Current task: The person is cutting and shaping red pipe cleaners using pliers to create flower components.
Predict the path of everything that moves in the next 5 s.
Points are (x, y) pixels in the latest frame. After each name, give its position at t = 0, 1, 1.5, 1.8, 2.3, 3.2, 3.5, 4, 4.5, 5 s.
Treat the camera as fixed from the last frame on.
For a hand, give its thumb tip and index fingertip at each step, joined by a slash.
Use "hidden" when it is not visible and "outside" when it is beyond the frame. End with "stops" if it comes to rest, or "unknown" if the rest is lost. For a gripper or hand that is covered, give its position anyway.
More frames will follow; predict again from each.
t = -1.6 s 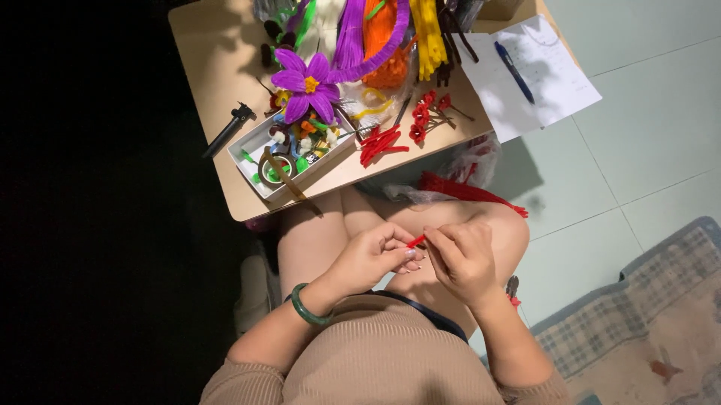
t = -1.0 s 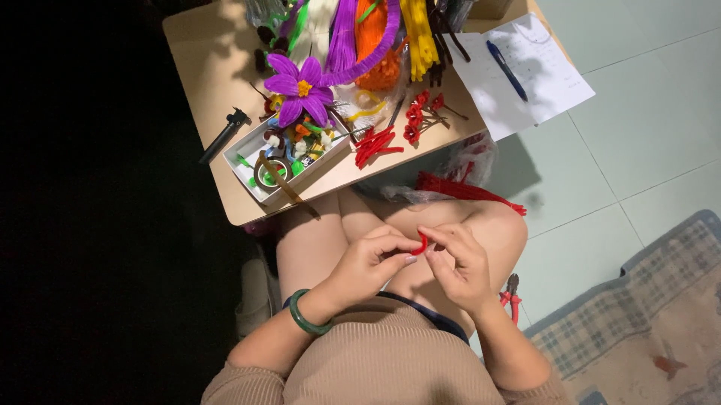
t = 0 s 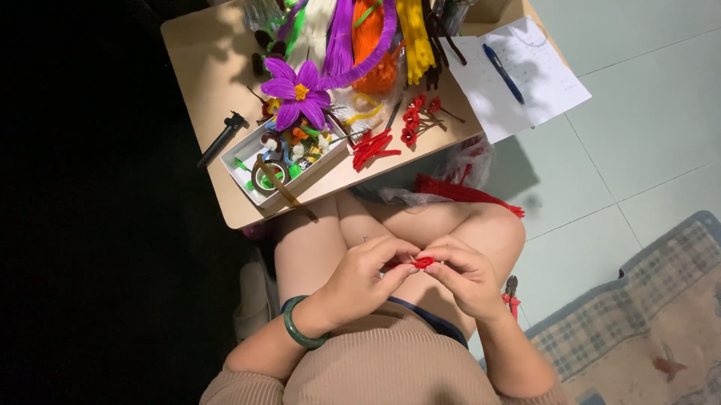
short red pipe cleaner: (424, 262) (434, 257) (426, 278) (429, 263) (426, 277) (426, 266) (424, 243) (415, 244) (377, 210) (332, 175)
left hand: (413, 268)/(419, 252) (420, 266)/(421, 256) (413, 276)/(407, 274) (418, 259)/(414, 260) (414, 274)/(408, 272) (412, 265)/(412, 269) (409, 243)/(412, 240) (405, 244)/(411, 241) (371, 212)/(374, 204) (345, 184)/(334, 191)
right hand: (423, 268)/(415, 260) (431, 264)/(431, 263) (424, 277)/(421, 270) (430, 275)/(425, 258) (426, 274)/(432, 273) (432, 262)/(424, 258) (437, 245)/(431, 232) (421, 241)/(421, 241) (426, 219)/(424, 197) (396, 182)/(396, 172)

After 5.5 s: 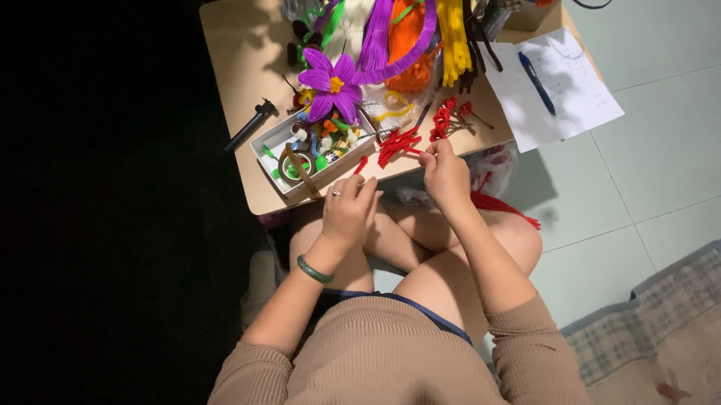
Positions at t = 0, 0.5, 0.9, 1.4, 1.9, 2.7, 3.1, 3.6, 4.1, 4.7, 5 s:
short red pipe cleaner: (412, 151) (425, 153) (420, 194) (418, 206) (422, 212) (424, 206) (428, 230) (420, 238) (426, 226) (441, 225) (433, 226)
left hand: (382, 191)/(376, 178) (398, 190)/(385, 168) (410, 199)/(409, 193) (406, 204)/(408, 203) (413, 214)/(416, 210) (417, 210)/(418, 206) (422, 234)/(424, 227) (422, 242)/(422, 240) (424, 228)/(423, 225) (427, 227)/(434, 221) (423, 227)/(424, 227)
right hand: (422, 154)/(427, 157) (436, 152)/(444, 159) (432, 193)/(429, 189) (424, 200)/(420, 200) (426, 212)/(426, 216) (446, 198)/(436, 194) (445, 216)/(426, 221) (430, 238)/(434, 231) (445, 220)/(442, 213) (444, 216)/(442, 233) (439, 223)/(437, 212)

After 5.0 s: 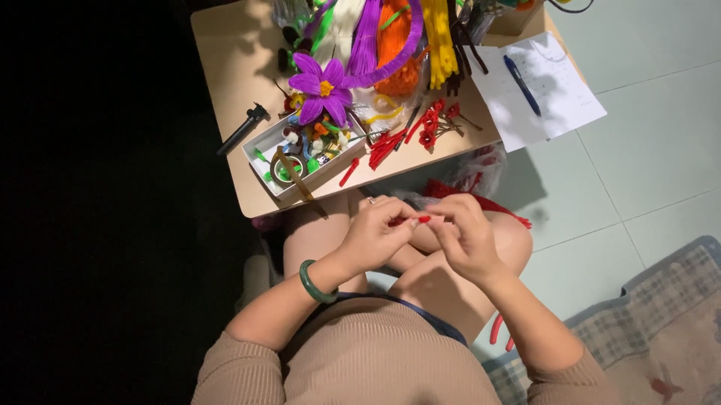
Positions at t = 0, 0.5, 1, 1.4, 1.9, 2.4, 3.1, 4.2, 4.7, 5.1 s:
short red pipe cleaner: (421, 219) (419, 220) hidden hidden hidden (339, 162) stops
short red pipe cleaner: hidden hidden hidden (390, 137) (392, 138) (411, 193) (419, 189) (423, 196) (424, 200) (426, 205)
left hand: (413, 223)/(414, 223) (408, 226)/(418, 218) (353, 169)/(344, 169) (356, 172)/(348, 160) (366, 177)/(362, 164) (404, 178)/(400, 187) (410, 195)/(412, 190) (416, 205)/(418, 204) (420, 213)/(422, 209) (420, 216)/(423, 209)
right hand: (429, 220)/(427, 208) (421, 217)/(423, 226) (397, 176)/(397, 165) (403, 137)/(401, 119) (410, 144)/(408, 143) (422, 199)/(420, 197) (426, 187)/(425, 191) (432, 191)/(421, 186) (429, 199)/(416, 190) (430, 204)/(420, 195)

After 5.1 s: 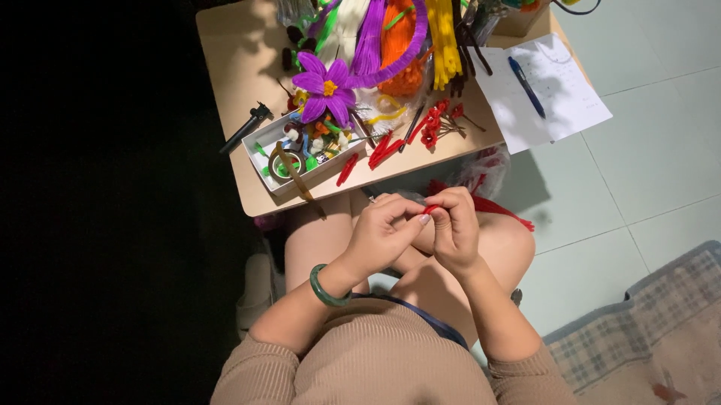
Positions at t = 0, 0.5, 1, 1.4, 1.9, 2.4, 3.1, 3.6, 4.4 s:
short red pipe cleaner: (430, 209) (427, 214) (383, 187) (347, 170) (340, 174) (345, 180) stops
short red pipe cleaner: hidden hidden hidden (387, 151) (388, 150) (385, 147) (391, 139) (400, 179) (401, 195)
left hand: (425, 220)/(428, 213) (423, 216)/(426, 208) (376, 193)/(379, 188) (346, 176)/(346, 169) (344, 181)/(335, 164) (360, 190)/(354, 177) (367, 189)/(363, 177) (389, 184)/(393, 176) (394, 197)/(393, 196)
right hand: (434, 208)/(424, 199) (445, 215)/(444, 203) (445, 209)/(450, 189) (401, 169)/(395, 157) (389, 152)/(389, 151) (395, 143)/(393, 144) (410, 144)/(408, 139) (419, 175)/(408, 173) (410, 196)/(407, 190)

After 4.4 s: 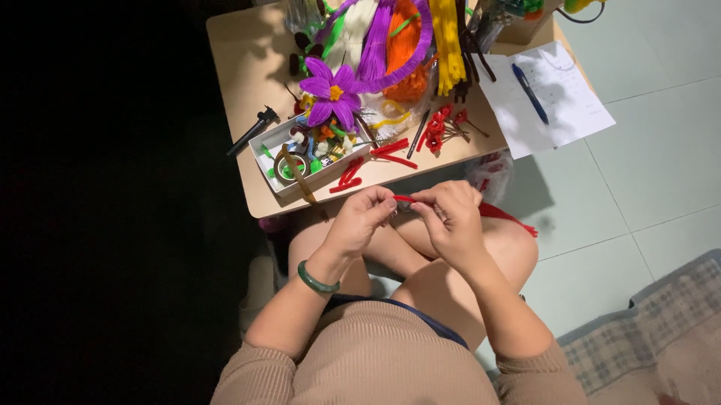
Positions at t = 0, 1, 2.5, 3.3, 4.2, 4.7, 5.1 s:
short red pipe cleaner: (403, 199) (406, 205) (428, 236) (419, 240) (416, 229) (411, 246) (370, 192)
left hand: (397, 202)/(396, 200) (407, 207)/(409, 199) (421, 231)/(416, 233) (418, 239)/(415, 242) (409, 227)/(407, 232) (413, 249)/(408, 247) (369, 198)/(366, 194)
right hand: (412, 200)/(410, 194) (404, 210)/(406, 208) (424, 244)/(424, 244) (422, 241)/(419, 235) (418, 245)/(423, 220) (418, 245)/(418, 254) (399, 205)/(402, 192)

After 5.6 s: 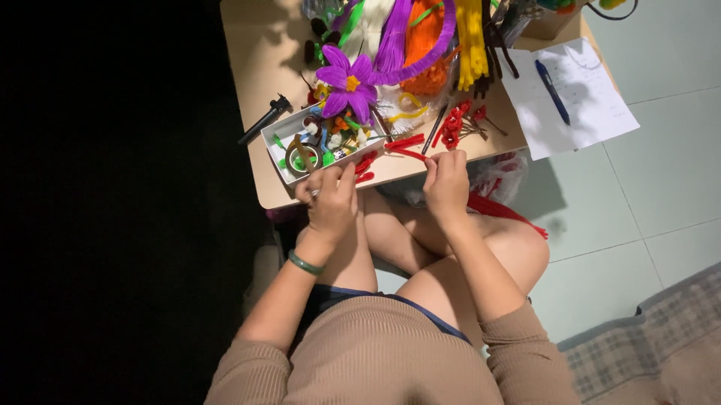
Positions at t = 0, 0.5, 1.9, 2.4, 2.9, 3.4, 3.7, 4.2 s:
short red pipe cleaner: (412, 154) (420, 199) (433, 213) (430, 218) (434, 240) (432, 254) (417, 242) (425, 234)
left hand: (355, 175)/(353, 164) (406, 197)/(411, 192) (422, 223)/(430, 213) (423, 223)/(428, 214) (426, 241)/(429, 245) (426, 254)/(427, 256) (424, 251)/(425, 248) (422, 239)/(422, 238)
right hand: (425, 157)/(432, 161) (429, 201)/(433, 201) (424, 216)/(428, 220) (445, 218)/(438, 212) (438, 236)/(436, 232) (434, 251)/(436, 250) (436, 244)/(439, 242) (439, 234)/(438, 221)

